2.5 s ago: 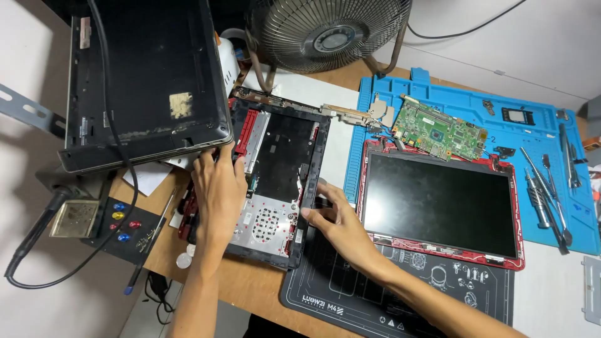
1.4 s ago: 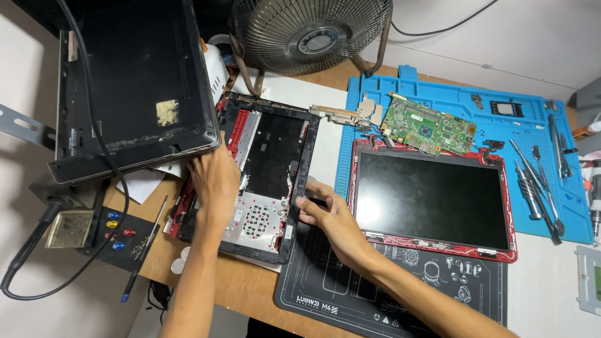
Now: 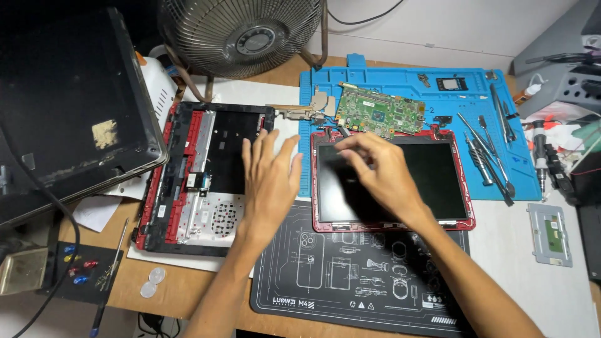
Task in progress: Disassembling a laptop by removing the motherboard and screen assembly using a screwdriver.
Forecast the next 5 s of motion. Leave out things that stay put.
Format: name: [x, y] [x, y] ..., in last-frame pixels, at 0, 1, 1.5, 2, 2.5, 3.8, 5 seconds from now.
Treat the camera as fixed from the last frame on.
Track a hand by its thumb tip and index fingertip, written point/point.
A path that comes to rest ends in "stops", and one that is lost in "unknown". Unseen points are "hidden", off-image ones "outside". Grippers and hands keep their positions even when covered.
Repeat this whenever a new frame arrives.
green motherboard: [380, 112] [373, 111] [378, 99] [284, 151] [207, 171] [209, 163] [209, 163]
left hand: [299, 155]/[299, 140] [354, 151]/[354, 144] [351, 148]/[354, 141] [277, 184]/[277, 174] [221, 214]/[234, 193] [383, 151]/[378, 135] [366, 126]/[360, 140]
right hand: [341, 154]/[335, 149] [370, 142]/[380, 92] [376, 133]/[389, 84] [302, 186]/[283, 126] [248, 190]/[194, 158] [456, 168]/[471, 160] [472, 164]/[498, 149]

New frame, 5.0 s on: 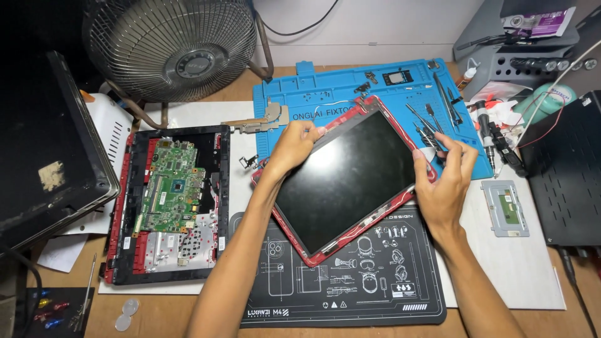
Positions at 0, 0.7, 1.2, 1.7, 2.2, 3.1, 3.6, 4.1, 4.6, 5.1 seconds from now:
red-framed laptop screen assembly: [345, 181] [370, 176] [369, 195] [354, 209] stops
black and silver precision screwdriver: [426, 141] [426, 141] [426, 141] [426, 141] [426, 141] [417, 123] [392, 100] [406, 106] [392, 104] [378, 110]
left hand: [321, 129]/[317, 143] [322, 157]/[313, 181] [343, 121]/[339, 120] [354, 130]/[346, 129] [350, 128]/[344, 130] [354, 128]/[348, 129] [355, 132]/[350, 131] [356, 132]/[349, 131] [356, 132]/[350, 131] [355, 133]/[355, 129]
right hand: [418, 153]/[438, 135] [414, 161]/[413, 141] [403, 165]/[397, 149] [389, 171]/[389, 165] [391, 170]/[386, 167] [415, 131]/[420, 128] [396, 100]/[383, 89] [391, 105]/[394, 97] [389, 106]/[412, 87] [370, 115]/[389, 98]

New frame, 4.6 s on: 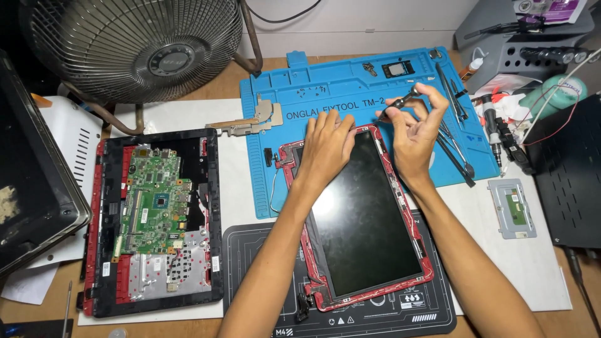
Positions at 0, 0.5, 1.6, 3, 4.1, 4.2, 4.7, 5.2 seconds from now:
black and silver precision screwdriver: [398, 104] [382, 111] [373, 111] [383, 104] [381, 105] [381, 105] [381, 104] [392, 101]
right hand: [394, 106]/[421, 85] [373, 116]/[394, 97] [367, 115]/[384, 95] [376, 114]/[398, 86] [372, 115]/[400, 86] [374, 114]/[400, 88] [371, 114]/[398, 85] [381, 110]/[409, 79]

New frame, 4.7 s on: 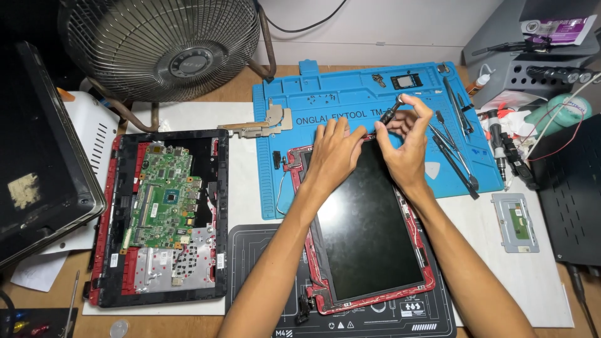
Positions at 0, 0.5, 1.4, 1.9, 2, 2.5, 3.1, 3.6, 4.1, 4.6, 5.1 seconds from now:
black and silver precision screwdriver: [391, 114] [401, 111] [455, 95] [436, 98] [437, 99] [452, 96] [427, 103] [454, 98] [404, 110] [449, 101] [443, 97]
right hand: [381, 123]/[408, 96] [390, 120]/[419, 91] [451, 98]/[452, 89] [433, 103]/[428, 97] [432, 104]/[427, 98] [448, 98]/[445, 92] [430, 107]/[421, 100] [449, 97]/[450, 90] [393, 122]/[403, 112] [438, 102]/[445, 92] [428, 94]/[441, 91]

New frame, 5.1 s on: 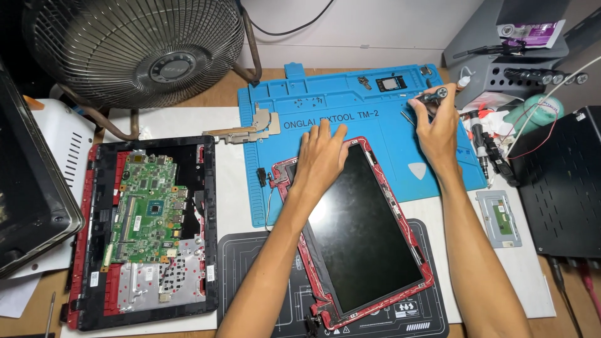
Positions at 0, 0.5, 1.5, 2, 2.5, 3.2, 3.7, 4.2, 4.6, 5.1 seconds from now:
red-framed laptop screen assembly: [352, 232] [352, 233] [354, 233] [353, 234] [349, 234] [390, 100] [399, 93] [373, 166] [348, 207] [340, 227]
black and silver precision screwdriver: [428, 99] [420, 101] [379, 125] [381, 131] [407, 122] [476, 152] [488, 120] [451, 109] [401, 128] [394, 127]
left hand: [347, 144]/[342, 132] [348, 144]/[343, 131] [344, 140]/[337, 137] [344, 139]/[335, 142] [344, 144]/[335, 152] [276, 106]/[283, 115] [302, 105]/[291, 110] [322, 137]/[320, 121] [306, 132]/[305, 127] [326, 147]/[324, 146]
right hand: [414, 96]/[426, 93] [409, 100]/[418, 98] [376, 134]/[374, 128] [367, 147]/[375, 137] [407, 110]/[402, 129] [535, 109]/[493, 106] [557, 124]/[504, 94] [414, 101]/[420, 105] [374, 139]/[374, 135] [372, 133]/[376, 125]

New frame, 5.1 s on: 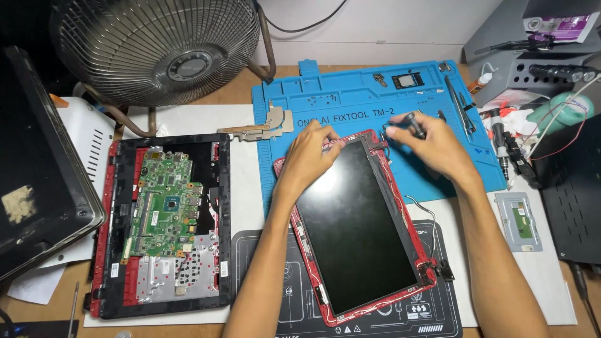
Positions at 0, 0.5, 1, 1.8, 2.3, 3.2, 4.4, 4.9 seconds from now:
red-framed laptop screen assembly: [353, 227] [365, 236] [365, 234] [366, 234] [366, 230] [365, 237] stops
black and silver precision screwdriver: [411, 126] [393, 113] [391, 121] [382, 126] [385, 119] [381, 122] [379, 131] [380, 129]
left hand: [341, 146]/[338, 145] [357, 148]/[357, 145] [356, 146]/[359, 145] [356, 148]/[359, 145] [361, 149]/[357, 145] [366, 160]/[352, 149] [357, 155]/[358, 147] [365, 161]/[356, 149]
right hand: [388, 133]/[392, 124] [385, 122]/[384, 109] [379, 128]/[383, 117] [370, 134]/[389, 112] [374, 129]/[400, 97] [373, 132]/[391, 102] [369, 140]/[391, 113] [369, 140]/[392, 111]

